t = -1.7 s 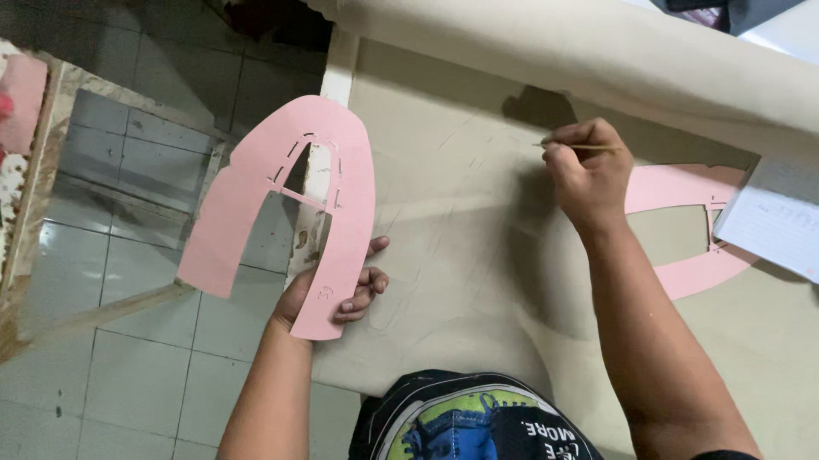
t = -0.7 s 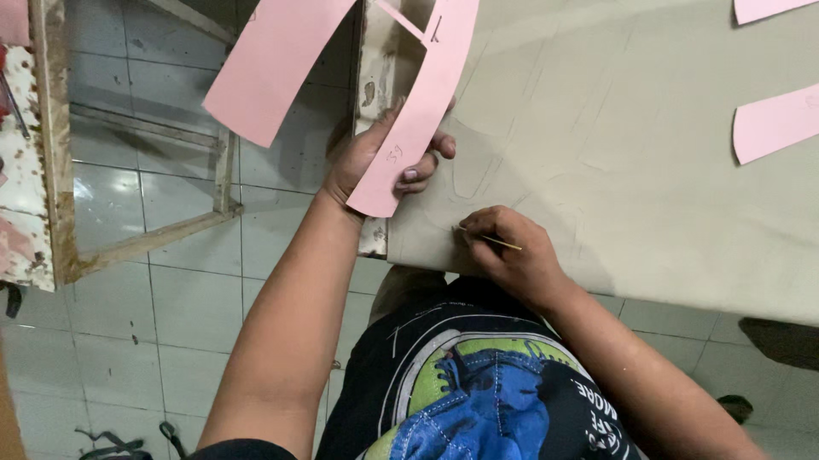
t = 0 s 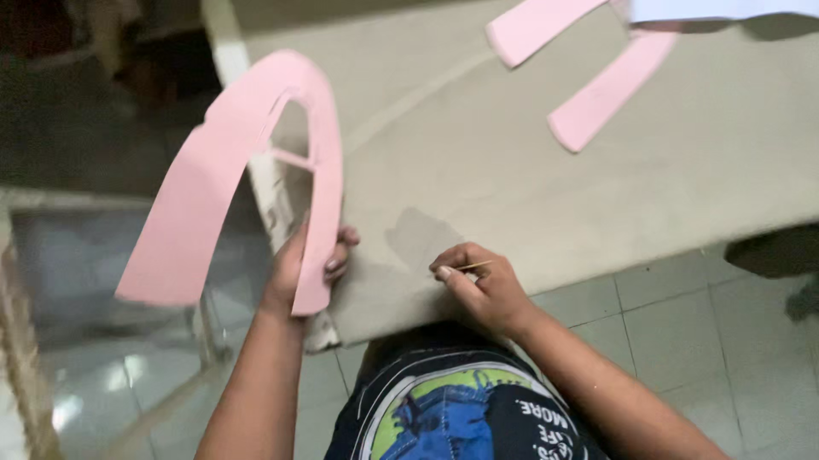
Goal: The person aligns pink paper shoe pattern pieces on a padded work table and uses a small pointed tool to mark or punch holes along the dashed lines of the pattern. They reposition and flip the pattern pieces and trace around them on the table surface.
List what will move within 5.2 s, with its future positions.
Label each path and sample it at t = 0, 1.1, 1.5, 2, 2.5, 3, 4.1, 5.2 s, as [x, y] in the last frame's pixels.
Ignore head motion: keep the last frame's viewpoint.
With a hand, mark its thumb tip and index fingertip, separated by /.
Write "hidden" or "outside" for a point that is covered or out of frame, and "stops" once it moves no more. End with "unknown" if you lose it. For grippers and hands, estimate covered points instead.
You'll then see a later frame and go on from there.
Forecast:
pink shoe pattern piece: [243, 147] [377, 198] [377, 203] [384, 214] [416, 189] [416, 189] [416, 189] [390, 187]
pink shoe pattern piece: [614, 83] [614, 83] [614, 83] [614, 83] [614, 83] [614, 83] [595, 90] outside
thin pen refill tool: [468, 267] [638, 143] outside outside outside outside [689, 44] [727, 31]
open lined notebook: [723, 10] [723, 10] [723, 10] [723, 10] [723, 10] outside outside outside
left hand: [308, 214]/[341, 213] [364, 251]/[340, 248] [371, 250]/[343, 250] [384, 265]/[354, 263] [531, 137]/[525, 116] [651, 48]/[622, 29] [534, 150]/[516, 121] [420, 264]/[355, 258]
right hand: [448, 273]/[442, 272] [635, 148]/[632, 132] outside outside outside [621, 1]/outside [682, 67]/[678, 28] [688, 51]/[667, 41]

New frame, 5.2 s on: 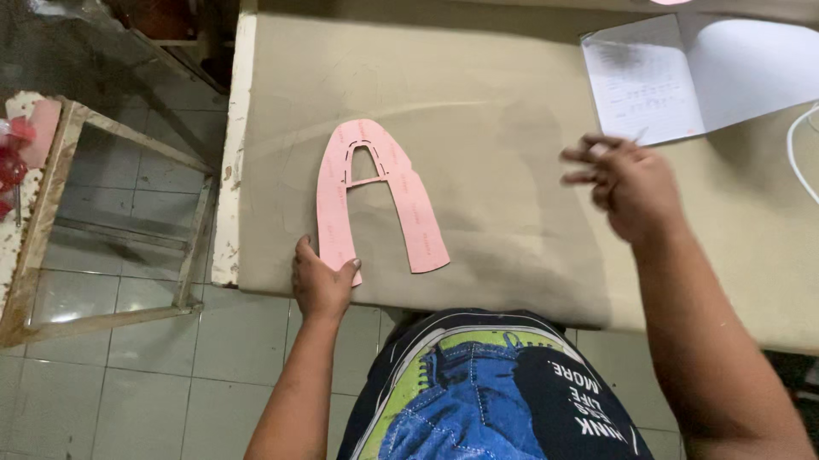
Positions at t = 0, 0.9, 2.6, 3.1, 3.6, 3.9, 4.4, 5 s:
pink shoe pattern piece: [335, 187] [253, 174] hidden [322, 158] outside outside stops
pink shoe pattern piece: [672, 3] [672, 3] outside outside stops
thin pen refill tool: [632, 143] [568, 247] hidden hidden outside outside hidden hidden
left hand: [355, 265]/[304, 242] [290, 242]/[289, 235] unknown
right hand: [596, 150]/[588, 139] [552, 246]/[536, 236] [680, 33]/[685, 34] [629, 187]/[617, 181] outside outside outside [815, 275]/[815, 273]

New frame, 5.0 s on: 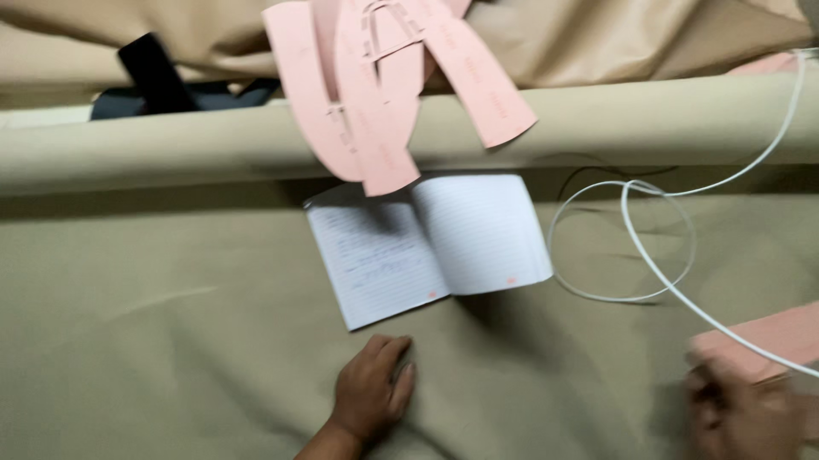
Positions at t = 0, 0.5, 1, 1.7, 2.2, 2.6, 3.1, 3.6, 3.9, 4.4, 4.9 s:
pink shoe pattern piece: [768, 342] [318, 361] [233, 330] [259, 357] [217, 362] [217, 362] [217, 362] [217, 362] [207, 315] [231, 352] [215, 413]
thin pen refill tool: hidden hidden [374, 365] [318, 374] [279, 381] [259, 386] [232, 393] [202, 400] [314, 341] [342, 349] [371, 357]
left hand: [406, 369]/[403, 343] [309, 378]/[325, 355] [263, 438]/[254, 396] [222, 390]/[267, 374] [312, 375]/[331, 357] [286, 391]/[314, 377] [273, 407]/[292, 392] [254, 398]/[270, 383] [272, 351]/[273, 334] [221, 286]/[219, 264] [250, 456]/[262, 440]
right hand: [692, 361]/[698, 353] [421, 447]/[424, 420] [347, 375]/[358, 357] [389, 351]/[392, 330] [277, 390]/[266, 373] outside outside [202, 422]/[193, 371] [307, 330]/[304, 318] [350, 368]/[378, 324] [347, 358]/[353, 345]

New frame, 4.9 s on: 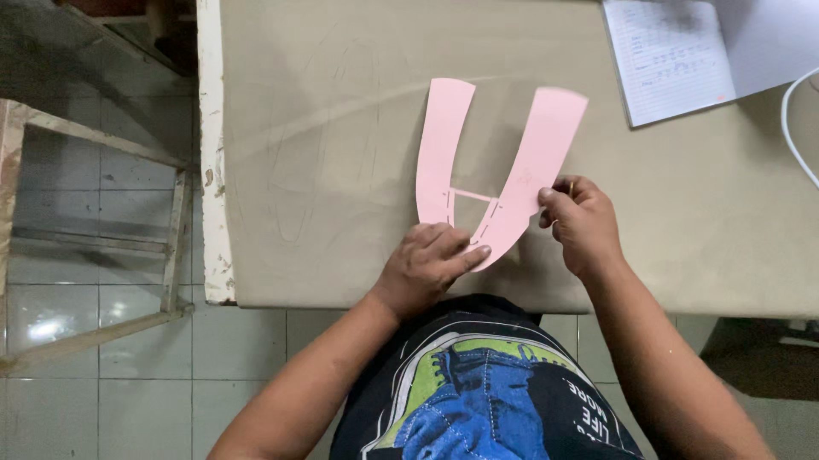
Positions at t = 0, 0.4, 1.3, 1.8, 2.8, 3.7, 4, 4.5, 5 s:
left hand: [464, 263]/[486, 244] [435, 241]/[417, 188] [426, 233]/[421, 190] [427, 236]/[418, 190] [440, 253]/[418, 188] [434, 247]/[418, 192] stops
right hand: [549, 189]/[543, 184] [544, 190]/[547, 188] [535, 198]/[543, 195] stops

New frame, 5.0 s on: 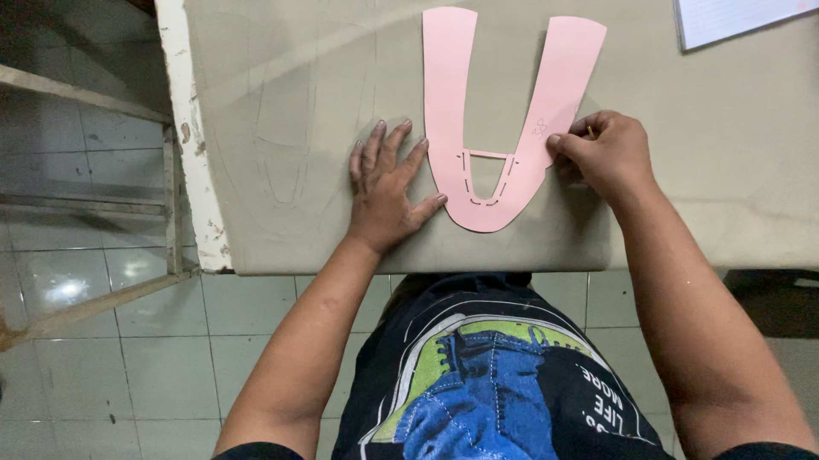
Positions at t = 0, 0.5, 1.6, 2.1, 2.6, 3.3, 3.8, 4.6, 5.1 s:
pink shoe pattern piece: [488, 153] [488, 155] [487, 152] [490, 152] [490, 153] [489, 153] [488, 153] [525, 180] [514, 161]
thin pen refill tool: [590, 130] [590, 133] [588, 131] [590, 134] [590, 132] [589, 135] [535, 132] [445, 129] [443, 79]
left hand: [443, 201]/[423, 145] [443, 200]/[424, 143] [443, 197]/[424, 141] [446, 200]/[427, 143] [448, 203]/[429, 147] [446, 200]/[425, 144] [446, 198]/[426, 138] [487, 189]/[469, 159] [491, 154]/[466, 128]
right hand: [553, 139]/[567, 140] [553, 139]/[567, 139] [554, 136]/[566, 136] [556, 137]/[569, 136] [556, 136]/[568, 137] [556, 137]/[568, 138] [551, 139]/[571, 143] [440, 135]/[444, 135] [449, 90]/[449, 89]

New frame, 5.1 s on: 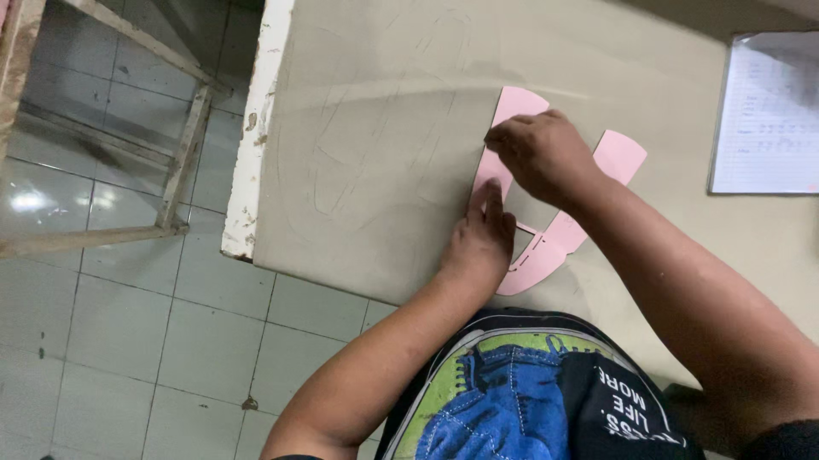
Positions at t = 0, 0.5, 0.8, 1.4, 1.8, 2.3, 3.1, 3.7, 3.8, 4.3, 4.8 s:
pink shoe pattern piece: [527, 230] [520, 233] [521, 231] [518, 231] [517, 230] [515, 227] [506, 218] [504, 217] [502, 215] [513, 221] [516, 221]
thin pen refill tool: [489, 142] [505, 104] [519, 82] [555, 98] [556, 108] [539, 150] [511, 216] [510, 221] [513, 224] [507, 248] [546, 228]
left hand: [509, 218]/[492, 187] [486, 206]/[491, 152] [475, 204]/[498, 143] [472, 201]/[499, 143] [470, 201]/[507, 143] [465, 231]/[508, 141] [464, 229]/[506, 135] [464, 229]/[501, 146] [465, 221]/[500, 152] [472, 237]/[495, 163] [472, 239]/[499, 162]
right hand: [492, 153]/[490, 151] [507, 98]/[508, 98] [516, 84]/[516, 81] [555, 100]/[555, 98] [556, 115]/[559, 111] [533, 157]/[534, 151] [521, 224]/[520, 215] [523, 228]/[522, 219] [519, 233]/[518, 223] [512, 256]/[507, 247] [542, 236]/[544, 233]

